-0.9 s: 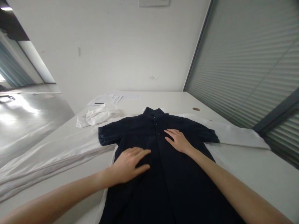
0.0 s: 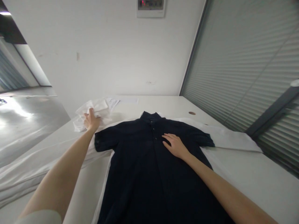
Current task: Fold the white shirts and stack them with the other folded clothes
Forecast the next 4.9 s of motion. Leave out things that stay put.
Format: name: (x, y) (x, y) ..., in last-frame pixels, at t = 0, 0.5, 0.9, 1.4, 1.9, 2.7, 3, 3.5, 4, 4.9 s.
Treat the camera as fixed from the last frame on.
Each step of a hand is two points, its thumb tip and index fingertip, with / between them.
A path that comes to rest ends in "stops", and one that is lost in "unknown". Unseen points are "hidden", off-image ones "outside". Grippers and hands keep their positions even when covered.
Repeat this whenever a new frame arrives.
white long-sleeved shirt: (94, 113) (129, 86) (168, 147) (164, 158) (164, 164) (182, 185) (178, 207) (169, 202) (162, 200) (166, 193)
left hand: (102, 118)/(95, 111) (123, 102)/(115, 85) (156, 151)/(152, 126) (126, 136)/(126, 125) (93, 137)/(88, 127) (139, 192)/(140, 181) outside (149, 210)/(153, 202) (172, 160)/(190, 154) (165, 121)/(166, 125)
right hand: (164, 142)/(162, 137) (161, 141)/(159, 132) (189, 140)/(181, 140) (208, 151)/(207, 144) (196, 162)/(201, 145) (262, 177)/(249, 167) outside outside (234, 201)/(237, 172) outside

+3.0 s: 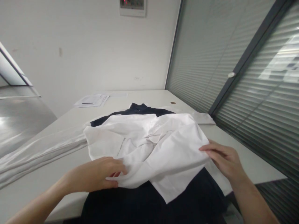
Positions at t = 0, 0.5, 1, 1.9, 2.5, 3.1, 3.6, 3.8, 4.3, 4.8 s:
white long-sleeved shirt: (152, 149) (149, 154) (147, 156) (148, 150) (140, 149) (140, 155) (157, 124) (150, 143) (144, 148) (142, 151)
left hand: (117, 182)/(123, 180) (135, 153)/(138, 152) (153, 132)/(164, 126) (147, 106)/(148, 109) (116, 105)/(116, 104) (165, 129)/(166, 124) unknown
right hand: (204, 150)/(201, 150) (205, 189)/(197, 187) (186, 145)/(190, 131) (262, 162)/(264, 161) unknown

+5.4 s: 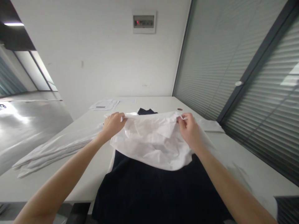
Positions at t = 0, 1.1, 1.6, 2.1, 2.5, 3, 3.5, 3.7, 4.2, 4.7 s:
white long-sleeved shirt: (149, 140) (149, 95) (146, 158) (148, 146) (148, 146) (149, 144) (150, 146) (151, 147) (152, 149) (147, 146)
left hand: (127, 119)/(125, 121) (109, 31)/outside (131, 125)/(132, 117) (140, 110)/(138, 110) (139, 113)/(136, 111) (156, 117)/(158, 117) (162, 115)/(164, 115) (165, 117)/(170, 115) (173, 115)/(171, 113) (182, 126)/(181, 122)
right hand: (178, 118)/(179, 116) outside (157, 116)/(158, 115) (155, 108)/(158, 109) (153, 114)/(155, 112) (170, 132)/(166, 127) (210, 169)/(216, 172) (216, 157)/(220, 164) (254, 112)/(259, 111) (229, 115)/(230, 116)

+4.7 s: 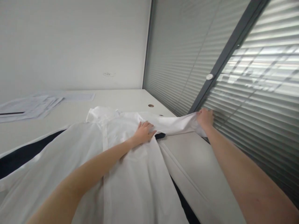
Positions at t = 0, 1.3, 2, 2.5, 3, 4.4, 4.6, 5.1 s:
white long-sleeved shirt: (110, 171) (110, 172) (101, 170) (99, 170) (101, 169) (100, 190) (110, 173) (112, 166)
left hand: (154, 132)/(153, 125) (136, 126)/(131, 117) (125, 128)/(123, 119) unknown
right hand: (200, 112)/(200, 112) (188, 119)/(188, 116) (187, 123)/(187, 117) (196, 126)/(192, 127) (179, 113)/(180, 113) (121, 151)/(124, 138) (126, 142)/(128, 132) (136, 138)/(137, 133)

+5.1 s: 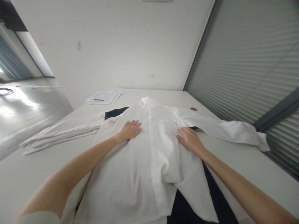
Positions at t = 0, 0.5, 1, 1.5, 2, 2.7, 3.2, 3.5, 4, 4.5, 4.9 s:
white long-sleeved shirt: (150, 152) (147, 155) (154, 156) (153, 159) (150, 160) (145, 156) (151, 152) (152, 149) (152, 144) (153, 141) (152, 141)
left hand: (141, 130)/(141, 124) (107, 214)/(123, 185) (91, 219)/(103, 217) (78, 211)/(86, 204) (78, 180)/(77, 171) (21, 97)/(27, 100) (60, 123)/(65, 121) (109, 107)/(112, 107) unknown
right hand: (178, 136)/(178, 131) (200, 189)/(199, 170) (262, 200)/(250, 192) (240, 213)/(237, 209) (175, 158)/(174, 156) (165, 156)/(162, 156) (165, 155)/(162, 157) (166, 155)/(163, 157) stops

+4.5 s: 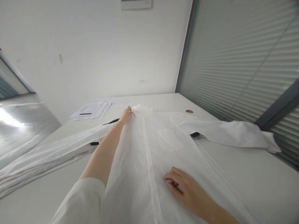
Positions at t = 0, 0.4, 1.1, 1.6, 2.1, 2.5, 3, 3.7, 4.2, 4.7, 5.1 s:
white long-sleeved shirt: (149, 161) (149, 159) (149, 165) (149, 167) (150, 169) (150, 171) (153, 175) (153, 176) (156, 177) (151, 169) (151, 169)
left hand: (132, 112)/(133, 112) (129, 115)/(127, 116) (104, 121)/(105, 123) (78, 130)/(77, 132) unknown
right hand: (170, 182)/(165, 184) (170, 182)/(164, 184) (169, 182)/(164, 185) (169, 183)/(164, 185) (168, 184)/(164, 184) (170, 182)/(167, 182) (189, 172)/(183, 154) (242, 216)/outside (251, 218)/outside (185, 127)/(183, 124) (181, 129)/(183, 124)

